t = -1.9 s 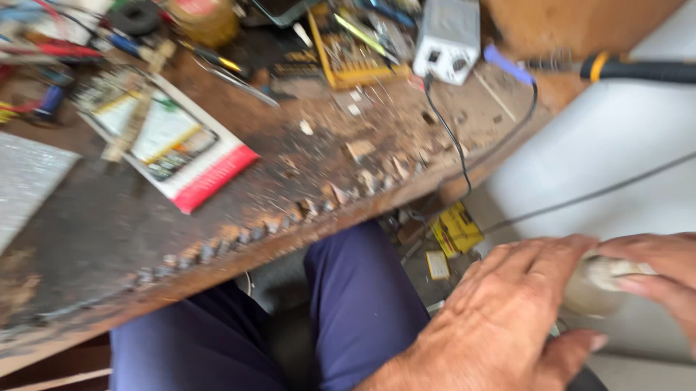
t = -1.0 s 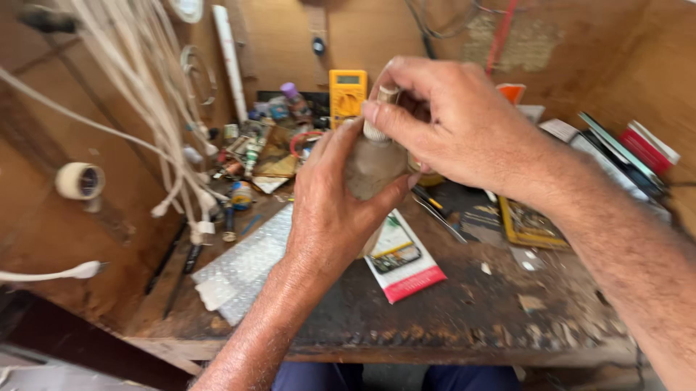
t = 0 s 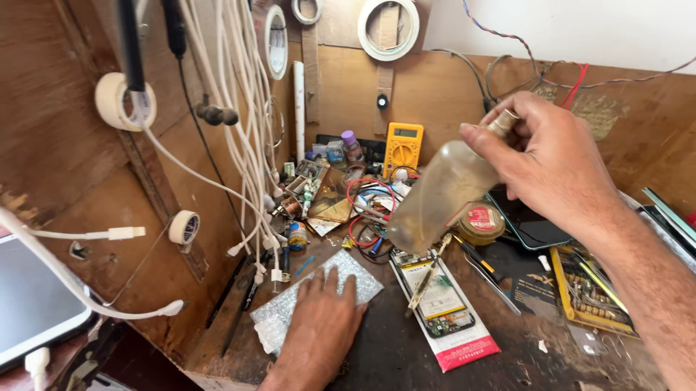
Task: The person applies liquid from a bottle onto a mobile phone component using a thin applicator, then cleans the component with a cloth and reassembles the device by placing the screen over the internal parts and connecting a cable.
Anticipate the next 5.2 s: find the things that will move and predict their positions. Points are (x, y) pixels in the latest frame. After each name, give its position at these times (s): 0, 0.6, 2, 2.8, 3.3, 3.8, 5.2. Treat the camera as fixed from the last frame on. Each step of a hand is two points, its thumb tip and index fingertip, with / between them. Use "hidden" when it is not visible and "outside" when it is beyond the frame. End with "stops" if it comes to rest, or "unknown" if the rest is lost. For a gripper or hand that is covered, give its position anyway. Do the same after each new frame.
translucent plastic bottle: (444, 193) (483, 164) (364, 230) stops
off-white pump cap: (503, 123) (576, 95) (376, 191) (400, 188) (398, 196) (383, 195) (553, 271)
bubble wrap pouch: (315, 301) (347, 203) (314, 186) stops
left hand: (361, 306)/(348, 274) (372, 207)/(380, 182) (396, 237)/(353, 195) (391, 236)/(351, 199) (390, 235)/(347, 195) (398, 233)/(351, 195) (394, 231)/(347, 194)
right hand: (471, 134)/(489, 135) (535, 103)/(552, 116) (355, 208)/(361, 185) (351, 202)/(363, 150) (349, 204)/(368, 144) (352, 203)/(353, 149) (528, 243)/(534, 233)

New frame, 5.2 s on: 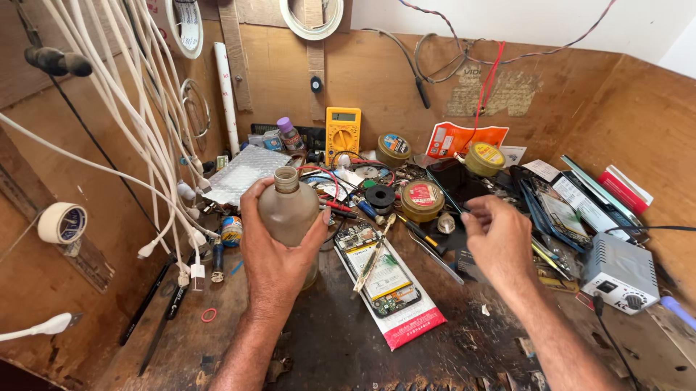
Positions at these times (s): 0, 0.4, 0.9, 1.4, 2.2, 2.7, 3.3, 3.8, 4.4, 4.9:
translucent plastic bottle: (289, 220) (291, 221) (288, 220) (316, 199) (321, 179) (317, 179) (312, 184) stops
worn toothbrush: (374, 253) (374, 254) (391, 237) (487, 172) (463, 198) (445, 205) (464, 172) (446, 181) (443, 175) (463, 181)
left hand: (326, 216)/(272, 180) (328, 216)/(273, 179) (327, 216)/(272, 180) (353, 220)/(304, 158) (336, 213)/(365, 148) (325, 205)/(367, 151) (344, 219)/(321, 138) (347, 222)/(331, 142) (344, 221)/(318, 142) (347, 221)/(326, 140)
right hand: (463, 217)/(468, 207) (346, 254)/(389, 265) (390, 264)/(409, 279) (521, 200)/(514, 178) (457, 198)/(456, 180) (453, 201)/(445, 188) (486, 167)/(483, 163) (465, 171)/(468, 164) (473, 166)/(472, 151) (479, 185)/(477, 168)

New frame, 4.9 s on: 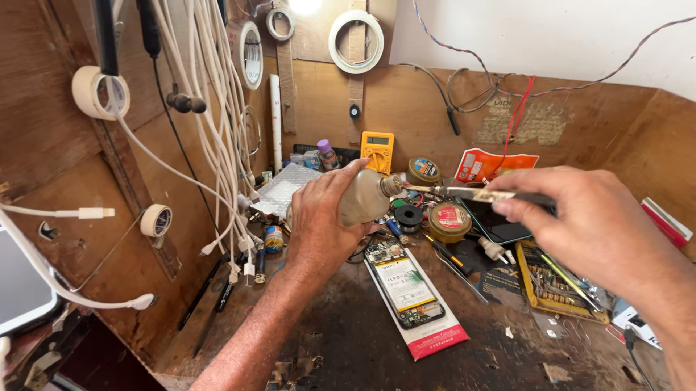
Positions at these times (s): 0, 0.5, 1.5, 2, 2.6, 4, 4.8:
translucent plastic bottle: (350, 201) (368, 203) (366, 206) (363, 208) (354, 209) (351, 212) (346, 214)
off-white pump cap: (494, 251) (494, 251) (490, 248) (492, 229) (374, 158) (363, 171) (356, 175)
worn toothbrush: (473, 194) (480, 199) (493, 223) (501, 212) (394, 118) (351, 158) (337, 172)
left hand: (377, 231)/(363, 160) (388, 237)/(377, 163) (403, 237)/(364, 172) (396, 237)/(363, 177) (388, 231)/(351, 179) (384, 234)/(348, 182) (382, 235)/(347, 184)
right hand: (496, 204)/(495, 190) (504, 211)/(509, 198) (475, 254)/(499, 235) (478, 233)/(487, 220) (366, 166)/(377, 159) (344, 195)/(365, 164) (344, 194)/(357, 174)

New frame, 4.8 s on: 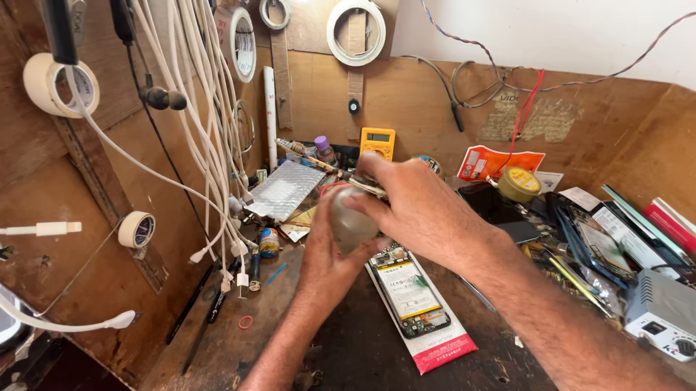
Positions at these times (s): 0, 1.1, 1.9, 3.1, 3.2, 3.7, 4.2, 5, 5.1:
translucent plastic bottle: (352, 222) (346, 199) (462, 159) (465, 167) stops
off-white pump cap: (364, 179) (345, 145) (478, 119) (484, 122) stops
worn toothbrush: (343, 175) (435, 167) (523, 219) (432, 268) (429, 269) (475, 246) (468, 228) (428, 219) (423, 221)
opened phone with exposed battery: (408, 289) (408, 289) (408, 289) (409, 286) (407, 288) (408, 252) (394, 193) (402, 197) (400, 198)
left hand: (392, 243)/(353, 187) (391, 209)/(327, 174) (482, 170)/(448, 142) (346, 221)/(354, 223) (347, 234)/(354, 230) (386, 242)/(384, 241) (373, 167)/(396, 174) (374, 184)/(406, 180) (374, 187)/(405, 180)
right hand: (350, 200)/(365, 177) (420, 181)/(442, 165) (514, 235)/(517, 239) (399, 313)/(447, 288) (395, 317)/(444, 289) (418, 276)/(460, 267) (472, 241)/(458, 239) (430, 241)/(433, 213) (430, 243)/(432, 214)

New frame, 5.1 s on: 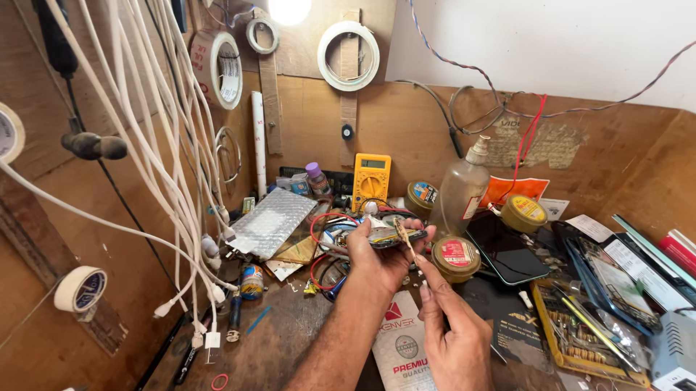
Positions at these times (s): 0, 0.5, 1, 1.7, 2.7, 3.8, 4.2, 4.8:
worn toothbrush: (418, 264) (432, 267) (414, 274) (418, 285) (444, 296) (427, 300) (426, 302) (426, 306)
opened phone with exposed battery: (393, 231) (392, 236) (393, 239) (393, 244) (400, 249) stops
left hand: (365, 220)/(398, 213) (366, 220)/(396, 215) (367, 226)/(400, 219) (364, 225)/(398, 221) (369, 227)/(411, 229) (367, 230)/(412, 231) (367, 231)/(408, 228) (369, 231)/(407, 230)
right hand: (427, 289)/(428, 255) (430, 294)/(430, 265) (429, 301)/(428, 269) (433, 306)/(431, 274) (448, 325)/(445, 292) (439, 328)/(435, 292) stops

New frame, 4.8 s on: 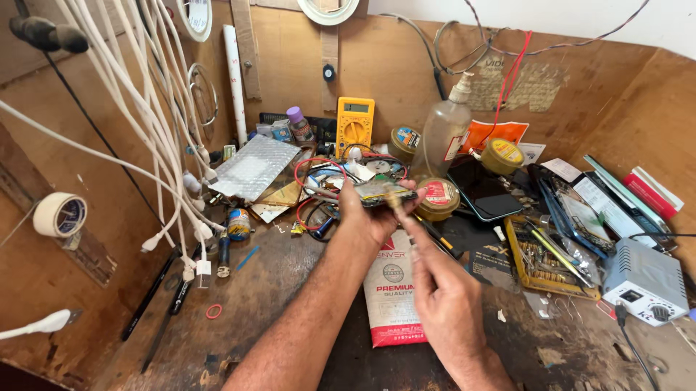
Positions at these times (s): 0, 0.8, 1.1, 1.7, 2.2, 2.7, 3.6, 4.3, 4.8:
worn toothbrush: (408, 230) (413, 220) (421, 214) (419, 218) (411, 221) (416, 215) (423, 224) (415, 221) (411, 224)
opened phone with exposed battery: (383, 193) (385, 191) (385, 190) (389, 189) (389, 188) (389, 184) (396, 189) (395, 183) (390, 189)
right hand: (418, 250)/(417, 217) (419, 244)/(419, 213) (421, 244)/(425, 210) (420, 242)/(421, 210) (419, 244)/(418, 209) (417, 239)/(417, 203) (431, 251)/(429, 212) (421, 245)/(417, 208) (416, 247)/(414, 210)

